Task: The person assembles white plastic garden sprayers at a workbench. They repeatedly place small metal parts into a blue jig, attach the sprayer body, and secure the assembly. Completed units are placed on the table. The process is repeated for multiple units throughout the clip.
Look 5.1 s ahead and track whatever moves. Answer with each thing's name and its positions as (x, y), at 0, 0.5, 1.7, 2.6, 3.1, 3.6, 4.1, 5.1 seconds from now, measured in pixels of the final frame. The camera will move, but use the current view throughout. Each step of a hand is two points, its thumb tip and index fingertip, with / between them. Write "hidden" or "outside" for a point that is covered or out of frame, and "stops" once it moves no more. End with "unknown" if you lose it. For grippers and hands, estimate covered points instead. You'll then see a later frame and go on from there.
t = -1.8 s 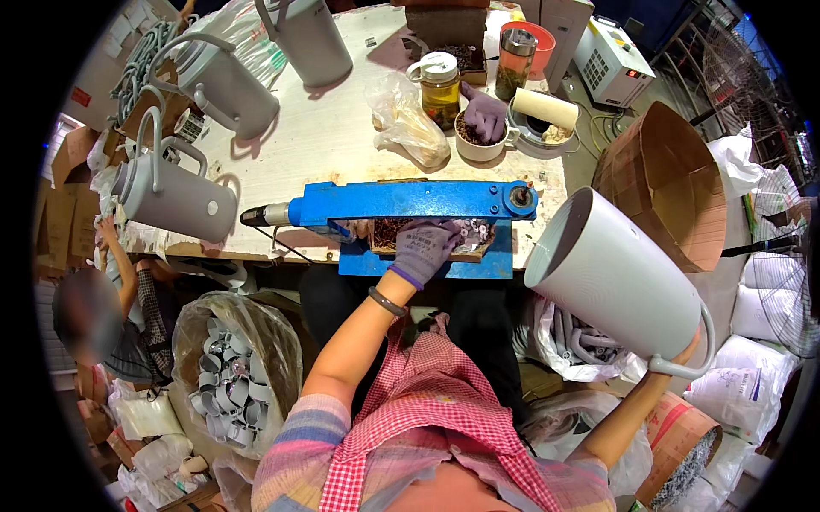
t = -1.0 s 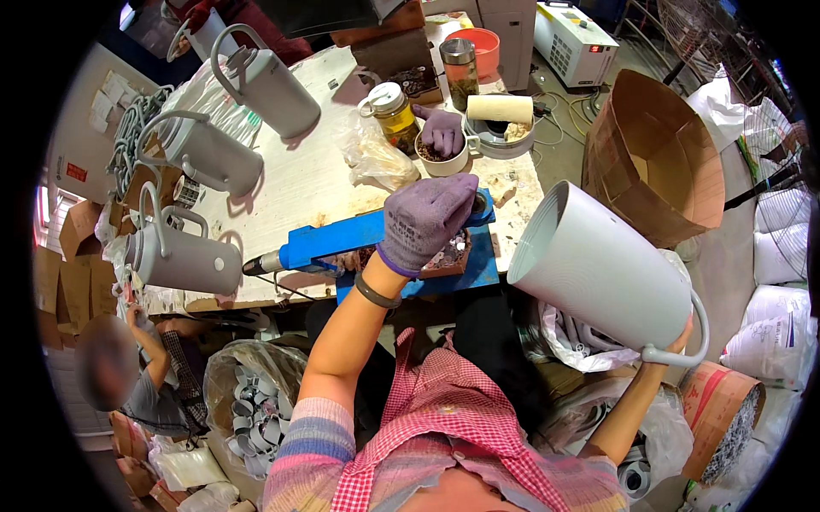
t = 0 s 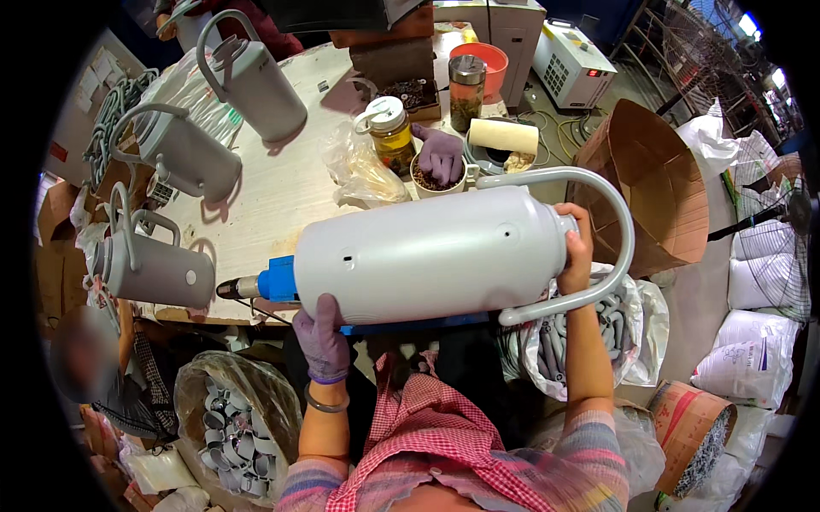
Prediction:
grey plastic sprayer body with loop handle: (429, 256) (413, 258) (407, 251) (410, 266) (386, 271) (385, 266) (385, 265) (398, 274)
curved grey plastic side handle: hidden hidden (599, 330) (570, 191) (394, 159) (388, 183) (386, 195) (377, 190)
left hand: (325, 293)/(343, 300) (307, 303)/(328, 308) (311, 288)/(307, 271) (350, 290)/(344, 277) (350, 290)/(347, 282) (353, 294)/(348, 283) (354, 296)/(351, 288) (329, 316)/(327, 300)
right hand: (574, 235)/(561, 212) (550, 240)/(540, 216) (585, 338)/(597, 322) (607, 280)/(592, 210) (420, 161)/(413, 170) (409, 195)/(408, 186) (409, 208)/(409, 194) (355, 208)/(388, 186)

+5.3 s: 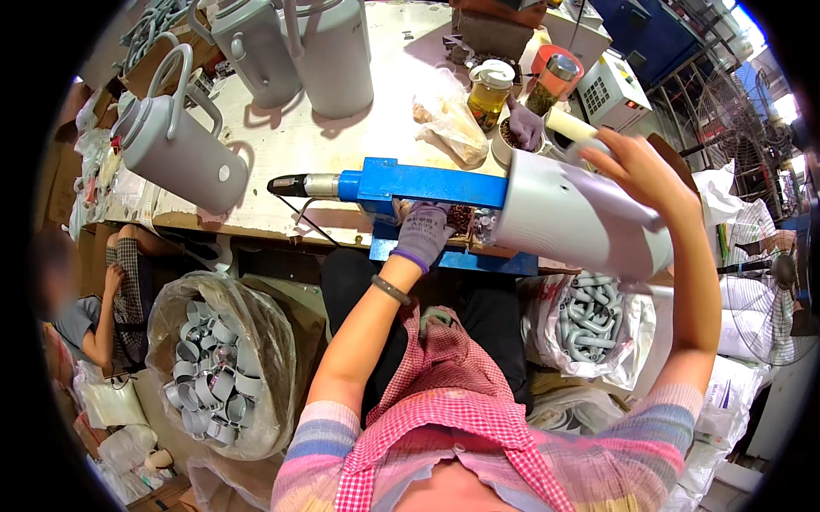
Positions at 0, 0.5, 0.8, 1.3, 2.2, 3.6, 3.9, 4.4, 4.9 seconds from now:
grey plastic sprayer body with loop handle: (579, 218) (611, 276) (613, 276) (612, 272) (598, 284) stops
curved grey plastic side handle: (602, 154) (669, 257) (663, 264) (660, 267) (651, 274) (644, 279) stops
left hand: (449, 225)/(445, 208) (450, 224)/(447, 219) (560, 201)/(559, 193) (580, 198)/(578, 187) (479, 234)/(471, 225) (477, 229)/(470, 221) (475, 224)/(466, 221) (485, 228)/(479, 222) (573, 198)/(586, 184)
right hand: (590, 153)/(598, 153) (664, 249)/(662, 249) (660, 262)/(658, 259) (656, 265)/(656, 261) (647, 275)/(647, 268) (640, 282)/(642, 273) stops

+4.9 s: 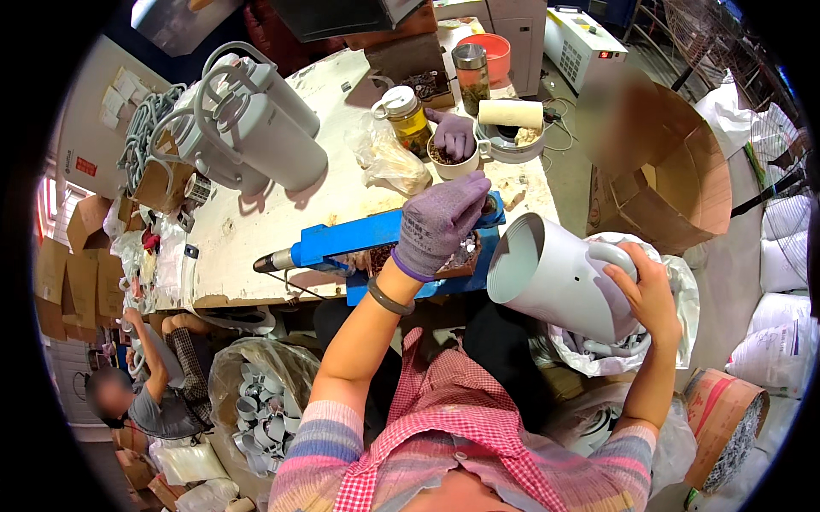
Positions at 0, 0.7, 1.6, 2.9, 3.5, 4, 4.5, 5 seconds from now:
grey plastic sprayer body with loop handle: (564, 278) (531, 195) (491, 205) (485, 203) (583, 345) (526, 405) (480, 320) (493, 342)
curved grey plastic side handle: (620, 259) (547, 138) (506, 177) (505, 186) (648, 299) (549, 315) (516, 300) (486, 287)
left hand: (481, 200)/(486, 180) (452, 206)/(457, 194) (465, 203)/(475, 210) (476, 210)/(486, 217) (462, 324)/(476, 316) (422, 349)/(447, 321) (402, 332)/(401, 331) (404, 334)/(421, 337)
right hand: (610, 269)/(616, 250) (535, 145)/(554, 143) (490, 167)/(522, 174) (490, 178)/(524, 176) (652, 280)/(645, 294) (631, 401)/(642, 393) (626, 434)/(623, 435) (634, 389)/(646, 371)

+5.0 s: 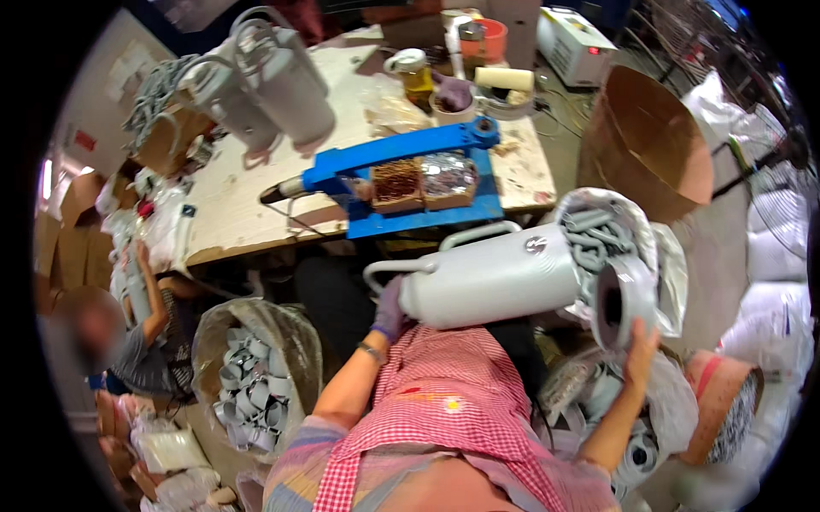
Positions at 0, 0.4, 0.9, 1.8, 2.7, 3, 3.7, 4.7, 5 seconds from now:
grey plastic sprayer body with loop handle: (489, 278) (432, 303) (311, 304) (188, 187) (159, 229) stops
grey plastic sprayer body with loop handle: (292, 96) (292, 96) (292, 96) (292, 96) (398, 187) (556, 264) (627, 228) (636, 215) (624, 225)
curved grey plastic side handle: (480, 232) (417, 213) (317, 229) hidden hidden hidden hidden hidden hidden
round grey plastic base cap: (624, 305) (561, 285) (439, 234) hidden hidden hidden hidden hidden hidden
left hand: (399, 275)/(415, 281) (325, 290)/(347, 279) (215, 357)/(206, 326) (159, 158)/(145, 158) (273, 237)/(276, 221) (374, 213)/(379, 202) (404, 188)/(397, 180) (478, 118)/(477, 111) (495, 122)/(491, 117)
right hand: (630, 332)/(641, 317) (532, 356)/(569, 295) (457, 230)/(436, 234) (252, 40)/(259, 45) (576, 94)/(527, 46) (668, 241)/(655, 222) (679, 289)/(669, 274) (675, 286)/(664, 268) (672, 291)/(662, 275)

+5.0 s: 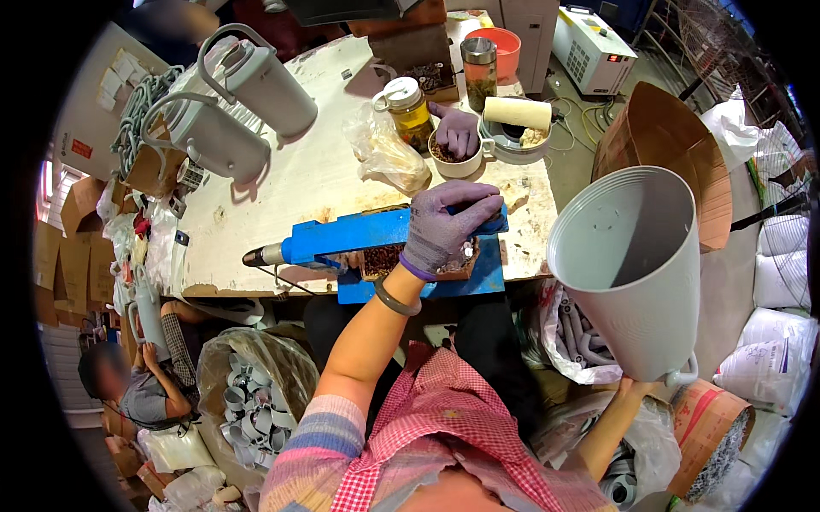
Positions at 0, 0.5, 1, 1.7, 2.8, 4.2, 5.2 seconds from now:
grey plastic sprayer body with loop handle: (634, 269) (636, 272) (638, 273) (619, 267) (498, 229) (407, 242) (394, 213)
left hand: (496, 206)/(493, 194) (439, 264)/(432, 252) (433, 257)/(423, 253) (476, 210)/(473, 194) (386, 259)/(405, 266) (308, 274)/(303, 265) (309, 255)/(316, 252)
right hand: (673, 358)/(666, 337) (677, 358)/(672, 340) (672, 366)/(666, 347) (669, 356)/(665, 337) (636, 219)/(622, 195) (601, 263)/(601, 252) (603, 348)/(620, 339)

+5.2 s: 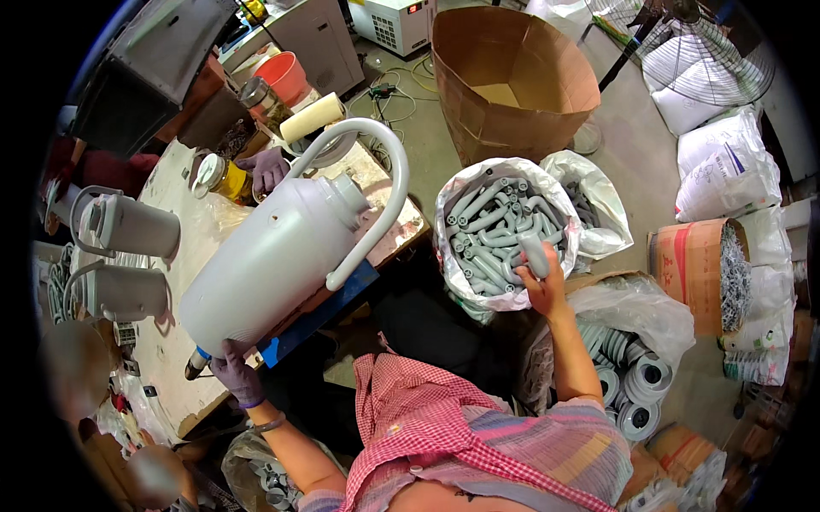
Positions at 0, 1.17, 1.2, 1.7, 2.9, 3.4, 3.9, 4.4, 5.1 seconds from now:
grey plastic sprayer body with loop handle: (269, 266) (247, 283) (245, 283) (247, 284) (240, 296) (331, 252) (406, 229) (401, 226) (398, 224)
curved grey plastic side handle: (536, 256) (190, 215) (190, 217) (202, 230) (198, 256) (305, 172) (442, 155) (454, 166) (453, 169)
left hand: (220, 342)/(227, 336) (253, 328)/(252, 321) (253, 329)/(251, 322) (258, 333)/(255, 328) (226, 363)/(213, 352) (295, 288)/(288, 283) (266, 319)/(258, 313) (286, 220)/(283, 210) (292, 238)/(282, 225)
right hand: (515, 268)/(526, 250) (184, 225)/(217, 209) (186, 228)/(217, 212) (195, 242)/(225, 220) (187, 280)/(216, 239) (285, 188)/(313, 167) (430, 152)/(450, 161) (448, 169)/(461, 171) (448, 173)/(460, 172)

